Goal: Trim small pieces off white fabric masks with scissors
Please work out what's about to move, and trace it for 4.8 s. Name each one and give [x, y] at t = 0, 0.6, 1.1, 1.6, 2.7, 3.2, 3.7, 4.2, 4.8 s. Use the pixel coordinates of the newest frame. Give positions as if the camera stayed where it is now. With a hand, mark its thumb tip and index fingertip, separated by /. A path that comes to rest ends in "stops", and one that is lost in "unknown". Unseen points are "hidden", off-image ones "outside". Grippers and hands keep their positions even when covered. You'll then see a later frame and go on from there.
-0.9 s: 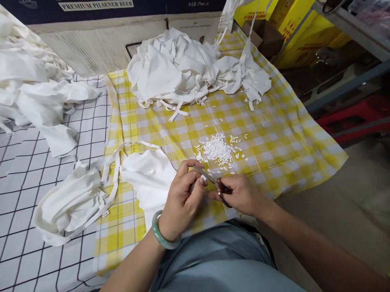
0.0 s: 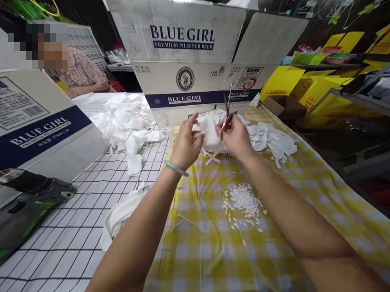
metal scissors with copper handles: [228, 115] [208, 195] [185, 198] [195, 203] [199, 198] [212, 211] [213, 192] [202, 228] [211, 231]
white fabric mask with straps: [122, 215] [122, 215] [127, 215] [156, 226] [159, 220] [163, 221] [175, 211] [154, 227] [165, 222]
left hand: [201, 143]/[201, 128] [173, 211]/[172, 205] [116, 237]/[101, 259] [173, 217]/[180, 219] [176, 228]/[184, 236] [187, 221]/[193, 235] [164, 219]/[170, 232] [184, 222]/[193, 231] [197, 226]/[200, 238]
right hand: [217, 133]/[222, 130] [200, 205]/[207, 196] [175, 212]/[184, 200] [181, 215]/[191, 201] [188, 207]/[193, 202] [201, 232]/[203, 218] [196, 200]/[196, 198] [187, 246]/[195, 237] [200, 256]/[220, 245]

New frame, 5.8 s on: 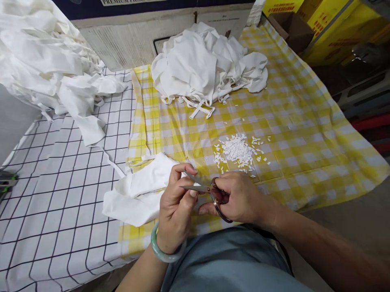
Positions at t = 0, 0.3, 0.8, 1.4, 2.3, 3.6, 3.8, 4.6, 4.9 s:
metal scissors with copper handles: [211, 190] [228, 186] [251, 167] [182, 158] [130, 173] [195, 187] [195, 186] [223, 179] [239, 187]
white fabric mask with straps: [145, 191] [163, 183] [161, 186] [157, 188] [156, 216] [137, 211] [138, 209] [161, 200] [152, 206]
left hand: [195, 187]/[202, 196] [220, 179]/[222, 194] [195, 193]/[198, 192] [145, 149]/[151, 150] [127, 232]/[141, 237] [173, 189]/[182, 195] [174, 188]/[182, 194] [210, 174]/[214, 187] [96, 224]/[96, 238]
right hand: [198, 209]/[224, 201] [218, 197]/[239, 199] [231, 174]/[236, 170] [168, 171]/[180, 163] [132, 205]/[143, 190] [184, 211]/[207, 197] [184, 211]/[207, 198] [212, 186]/[231, 191] [216, 203]/[216, 180]

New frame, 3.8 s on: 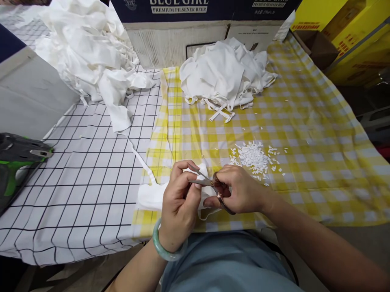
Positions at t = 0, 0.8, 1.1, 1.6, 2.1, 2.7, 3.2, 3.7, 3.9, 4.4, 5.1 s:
metal scissors with copper handles: [213, 183] [240, 182] [257, 191] [210, 143] [221, 130] [207, 146] stops
white fabric mask with straps: [168, 193] [187, 189] [176, 193] [186, 148] hidden hidden hidden hidden hidden hidden hidden
white fabric mask with straps: hidden hidden hidden hidden hidden hidden hidden [85, 147] [113, 155] [156, 168] [190, 199]
white fabric mask with straps: hidden hidden hidden hidden hidden hidden hidden [75, 125] [91, 154] [136, 156] [146, 162]
left hand: [199, 180]/[207, 186] [232, 173]/[235, 185] [131, 199]/[129, 212] [175, 153]/[186, 148] [226, 136]/[230, 126] [124, 91]/[114, 83] [87, 63]/[80, 62] [63, 70]/[69, 71] [93, 131]/[103, 134] [123, 175]/[122, 177] [184, 181]/[186, 176]
right hand: [202, 204]/[224, 196] [229, 186]/[245, 194] [233, 202]/[232, 181] [197, 151]/[199, 144] [213, 150]/[212, 146] [216, 147]/[210, 147] [65, 45]/[71, 34] [89, 139]/[80, 141] [117, 145]/[117, 138] [178, 165]/[161, 163] [212, 226]/[222, 218]

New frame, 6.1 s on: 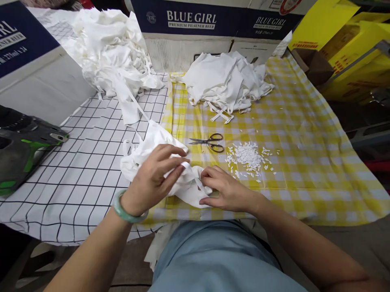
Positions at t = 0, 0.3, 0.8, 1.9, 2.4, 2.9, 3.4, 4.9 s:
metal scissors with copper handles: [208, 142] [208, 142] [208, 142] [208, 142] [221, 140] [220, 154] [237, 165] [228, 174]
white fabric mask with straps: [189, 183] [185, 177] [184, 174] [181, 171] [183, 168] [181, 168] [181, 167] [190, 162]
left hand: [184, 165]/[193, 164] [162, 186]/[169, 182] [189, 185]/[191, 189] [182, 160]/[187, 169] [215, 157]/[217, 168] [220, 155]/[223, 162] [217, 153]/[224, 161] [219, 162]/[227, 173]
right hand: [201, 203]/[202, 191] [201, 179]/[199, 177] [197, 193]/[194, 168] [218, 134]/[216, 137] [227, 143]/[231, 141] [218, 163]/[213, 150] [227, 169]/[228, 163] [218, 189]/[239, 182]

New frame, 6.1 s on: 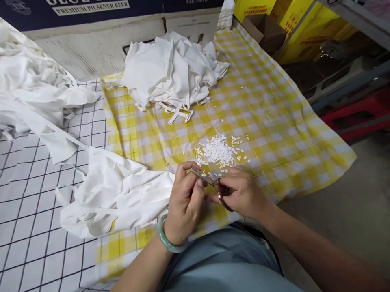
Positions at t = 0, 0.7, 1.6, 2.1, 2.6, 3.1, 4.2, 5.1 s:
metal scissors with copper handles: [214, 184] [222, 186] [159, 181] [174, 186] [201, 188] [201, 187] [207, 199] [168, 132]
white fabric mask with straps: [143, 199] [155, 205] [138, 210] [146, 212] [164, 195] [165, 195] [170, 202] hidden
left hand: [201, 179]/[208, 190] [108, 220]/[121, 203] [134, 234]/[150, 235] [148, 187]/[165, 198] [179, 181]/[189, 195] [182, 182]/[193, 196] [160, 221]/[146, 207] [66, 188]/[77, 177]
right hand: [206, 193]/[226, 197] [195, 202]/[204, 192] [143, 201]/[144, 194] [155, 208]/[168, 195] [192, 207]/[210, 197] [192, 204]/[211, 197] [198, 217]/[199, 188] [156, 143]/[167, 136]

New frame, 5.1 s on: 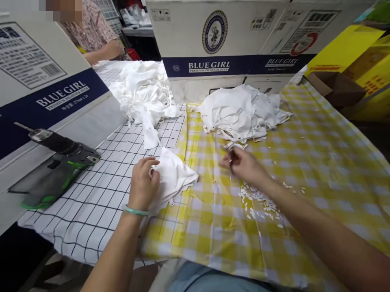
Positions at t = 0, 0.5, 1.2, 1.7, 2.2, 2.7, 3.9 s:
metal scissors with copper handles: [230, 157] [213, 189] [196, 221] [221, 176] [179, 161] [185, 147] [236, 180]
white fabric mask with straps: [171, 177] [172, 189] [174, 208] [189, 196] [184, 200] [183, 202] [180, 200]
left hand: [154, 170]/[161, 165] [166, 149]/[170, 153] [158, 134]/[160, 130] [175, 166]/[182, 168] [175, 194]/[183, 195] [150, 174]/[157, 177] [203, 205]/[208, 210]
right hand: [219, 162]/[227, 159] [207, 198]/[213, 195] [192, 229]/[193, 226] [202, 178]/[212, 176] [166, 177]/[175, 176] [166, 158]/[178, 154] [217, 192]/[220, 183]

